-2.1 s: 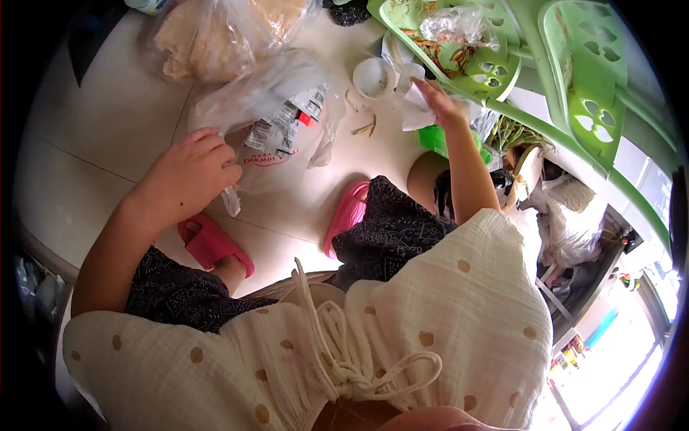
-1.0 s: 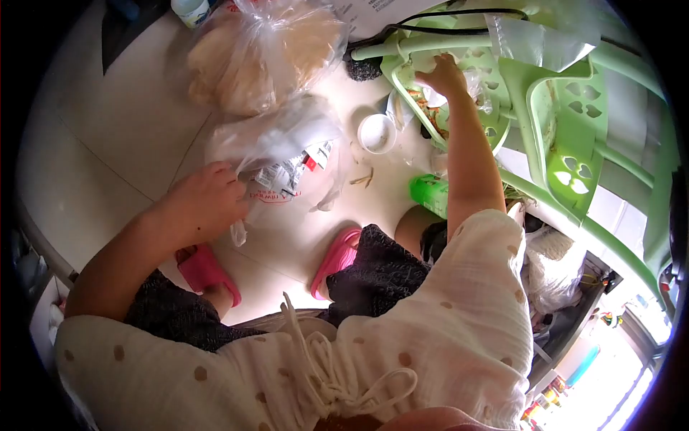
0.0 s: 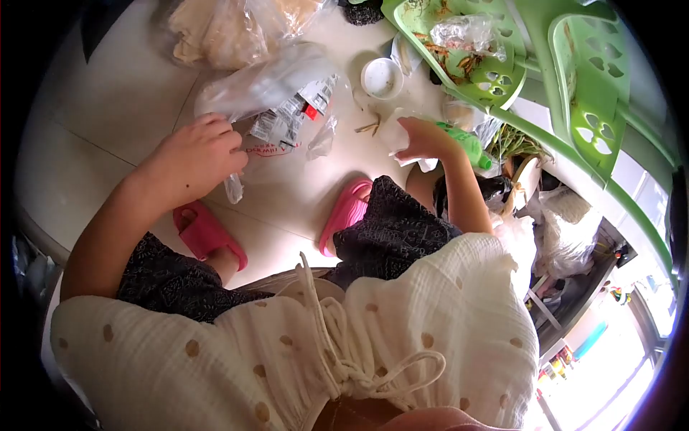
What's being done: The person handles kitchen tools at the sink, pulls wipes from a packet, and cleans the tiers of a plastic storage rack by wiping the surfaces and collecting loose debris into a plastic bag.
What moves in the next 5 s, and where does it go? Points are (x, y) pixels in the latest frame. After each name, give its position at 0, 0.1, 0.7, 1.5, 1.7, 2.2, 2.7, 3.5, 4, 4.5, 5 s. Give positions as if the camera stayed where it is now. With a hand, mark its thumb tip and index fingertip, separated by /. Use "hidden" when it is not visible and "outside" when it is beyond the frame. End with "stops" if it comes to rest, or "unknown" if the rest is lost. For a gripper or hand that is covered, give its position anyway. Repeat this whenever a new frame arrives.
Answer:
translucent plastic bag with red print: (274, 106) (275, 104) (277, 106) (274, 90) stops
white wipe: (422, 162) (418, 160) (436, 142) (384, 218) (465, 142) (403, 127) (387, 126) (259, 132) (277, 148) (209, 196) (205, 255)
small translucent cup: (435, 86) (435, 90) (438, 110) (369, 172) (481, 103) (423, 103) (372, 108) (312, 29) (270, 94) (153, 104) hidden
white plastic mug with handle: (396, 131) (392, 132) (392, 128) (327, 106) (312, 73) (234, 27) (212, 2) (179, 28) (222, 49) hidden hidden
round white plastic bowl: (381, 78) (381, 78) (381, 78) (381, 78) (381, 78) (383, 76) (340, 49) (190, 103) (214, 159) (158, 169) hidden
left hand: (228, 164)/(227, 164) (228, 165)/(227, 163) (229, 165)/(229, 162) (289, 150)/(308, 124) (274, 116)/(272, 106) (219, 35)/(223, 11) (219, 34)/(224, 9) (172, 64)/(169, 52) (215, 121)/(264, 62) (148, 139)/(139, 65) unknown
right hand: (399, 154)/(399, 122) (397, 153)/(396, 119) (450, 116)/(428, 105) (387, 206)/(363, 140) (452, 159)/(451, 81) (385, 126)/(386, 92) (390, 125)/(375, 78) (306, 60)/(311, 24) (261, 97)/(257, 62) (279, 23)/(254, 42) (198, 157)/(208, 172)

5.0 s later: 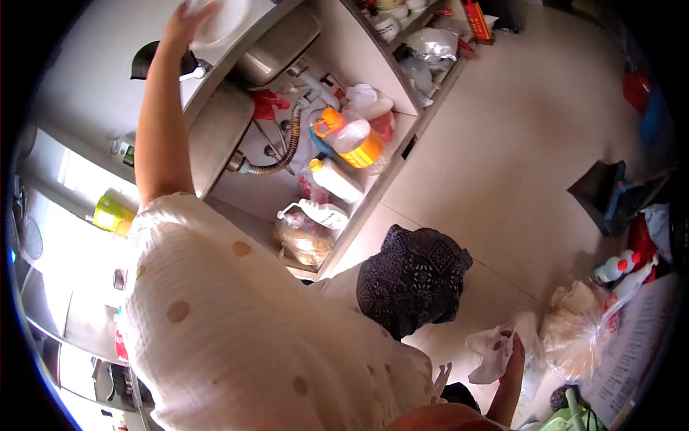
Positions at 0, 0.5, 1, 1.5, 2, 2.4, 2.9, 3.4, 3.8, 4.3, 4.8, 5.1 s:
translucent plastic bag with red print: (527, 361) (527, 361) (527, 361) (527, 361) (522, 374) (517, 362) (523, 372) (525, 372) (523, 374) (520, 390) (529, 374) (528, 371)
white wipe: (489, 353) (479, 351) (515, 355) outside outside outside outside stops
small crumpled clear plastic bag: outside outside outside outside outside outside outside outside outside outside (514, 391) (523, 396)
left hand: (209, 10)/(201, 2) (228, 58)/(221, 61) (461, 22)/(464, 7) (510, 372)/(546, 364) (488, 363)/(529, 343) (498, 331)/(520, 328) (529, 338)/(528, 339) (543, 347)/(541, 349) (534, 354)/(535, 358) (540, 361)/(545, 365) stops
right hand: (515, 335)/(502, 335) (513, 344)/(508, 344) (520, 378)/(527, 358) outside outside outside outside outside outside outside (520, 397)/(527, 388) (527, 399)/(536, 391)

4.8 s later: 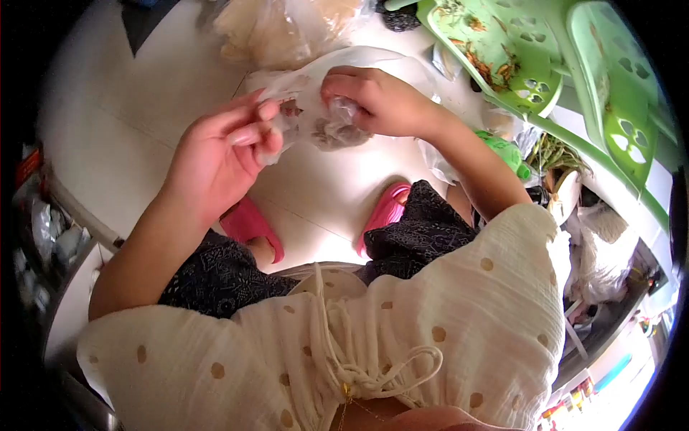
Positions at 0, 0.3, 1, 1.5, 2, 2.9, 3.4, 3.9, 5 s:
translucent plastic bag with red print: (323, 92) (337, 89) (374, 80) (367, 60) (346, 62) (363, 77) (344, 96) (369, 65) (375, 86)
small crumpled clear plastic bag: (341, 124) (353, 105) (391, 90) (387, 85) (374, 84) (390, 86) (368, 97) hidden (389, 94)
blue and white packet: (446, 61) (446, 61) (446, 61) (446, 61) (446, 61) (446, 61) (446, 61) (446, 61) (397, 34)
bunch of dried vegetable scraps: (490, 68) (490, 68) (490, 68) (490, 68) (459, 31) (484, 32) (422, 29) (326, 95) (341, 99)
left hand: (249, 97)/(267, 100) (248, 104)/(278, 87) (243, 104)/(269, 84) (249, 89)/(272, 72) (246, 89)/(271, 70) (258, 90)/(286, 73) (262, 90)/(278, 77) (277, 88)/(301, 74) (252, 106)/(272, 90)
right hand: (355, 109)/(334, 101) (361, 95)/(346, 79) (452, 74)/(439, 59) (494, 47)/(512, 52) (456, 50)/(471, 44) (484, 31)/(483, 33) (458, 45)/(444, 42) (342, 110)/(332, 93) (404, 66)/(387, 50)

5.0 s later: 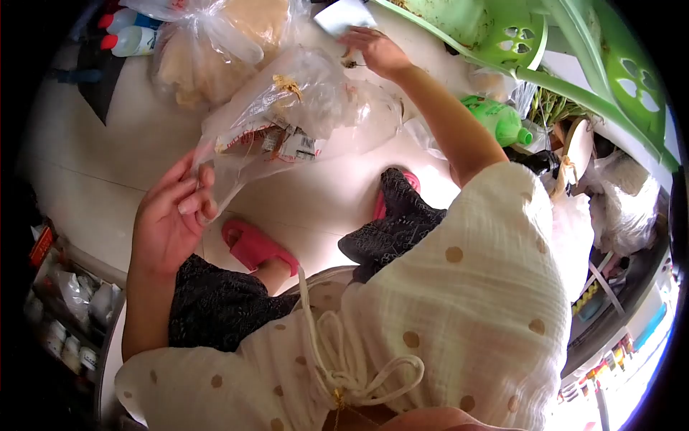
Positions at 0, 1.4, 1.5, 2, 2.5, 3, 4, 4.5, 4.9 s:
translucent plastic bag with red print: (296, 113) (457, 85) (466, 84) (447, 81) (413, 80) (412, 76) (392, 67) (376, 53) (374, 57)
small crumpled clear plastic bag: (332, 102) (465, 79) (466, 84) (466, 87) (438, 91) (435, 89) (414, 79) (397, 75) (392, 81)
blue and white packet: (343, 18) (504, 115) (536, 114) (615, 125) (360, 72) (367, 66) (343, 65) (330, 71) hidden
bunch of dried vegetable scraps: (269, 138) (599, 153) (626, 154) (656, 179) hidden hidden hidden hidden hidden
left hand: (189, 180)/(208, 148) outside outside outside outside outside (311, 4)/outside (298, 18)/outside (308, 20)/outside
right hand: (362, 50)/(338, 40) (502, 107)/(504, 90) (531, 103)/(536, 86) unknown

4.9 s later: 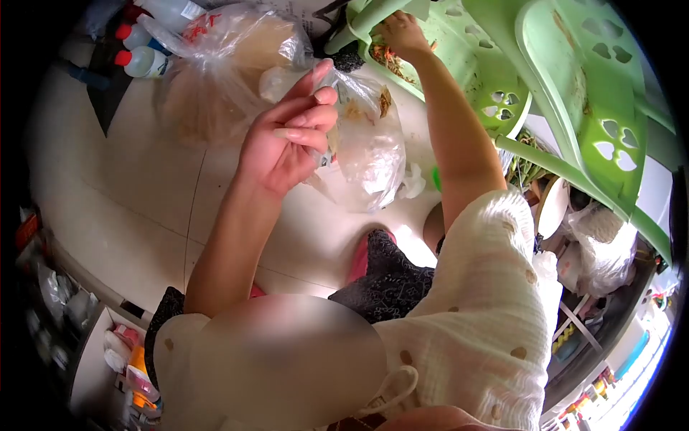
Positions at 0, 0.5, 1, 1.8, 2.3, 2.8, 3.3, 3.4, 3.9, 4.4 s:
translucent plastic bag with red print: (364, 145) (363, 155) (362, 157) (367, 172) (364, 161) (362, 163) (354, 172) (362, 184) (362, 164) (352, 171)
small crumpled clear plastic bag: (377, 170) (371, 182) (372, 185) (376, 187) (378, 187) (378, 190) (367, 198) (375, 199) (377, 191) (367, 195)
blue and white packet: hidden hidden hidden (328, 116) (329, 120) (328, 126) (326, 130) (326, 131) (324, 135) hidden
clump of dried peels and scraps: (388, 58) (388, 67) (397, 63) (335, 153) (344, 155) (341, 161) (335, 172) (340, 172) (339, 166) (331, 175)
left hand: (310, 103)/(329, 64) (314, 100)/(331, 68) (312, 95)/(331, 68) (286, 84)/(311, 78) (291, 84)/(332, 62) (298, 82)/(335, 62) (295, 86)/(324, 73) (298, 84)/(327, 71) (293, 78)/(330, 62) (292, 84)/(313, 78)
right hand: (381, 29)/(380, 20) (374, 74)/(382, 58) (390, 65)/(392, 60) (330, 164)/(328, 136) (434, 51)/(443, 42) (402, 87)/(412, 78) (407, 91)/(399, 98) (362, 114)/(354, 117) (440, 85)/(443, 72) (432, 93)/(425, 82)

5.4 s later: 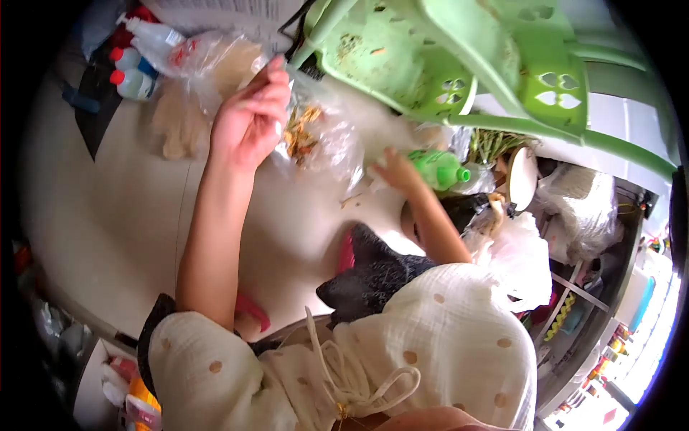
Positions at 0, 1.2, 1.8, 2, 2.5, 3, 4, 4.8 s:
white wipe: (378, 176) (517, 64) (525, 57) (495, 27) (548, 81) (549, 66) (515, 81) (511, 63)
right hand: (374, 167)/(388, 151) (516, 55)/(520, 49) (527, 48)/(530, 47) (498, 30)/(495, 19) (543, 73)/(530, 68) (549, 65)/(535, 51) (524, 88)/(521, 85) (507, 66)/(512, 59)

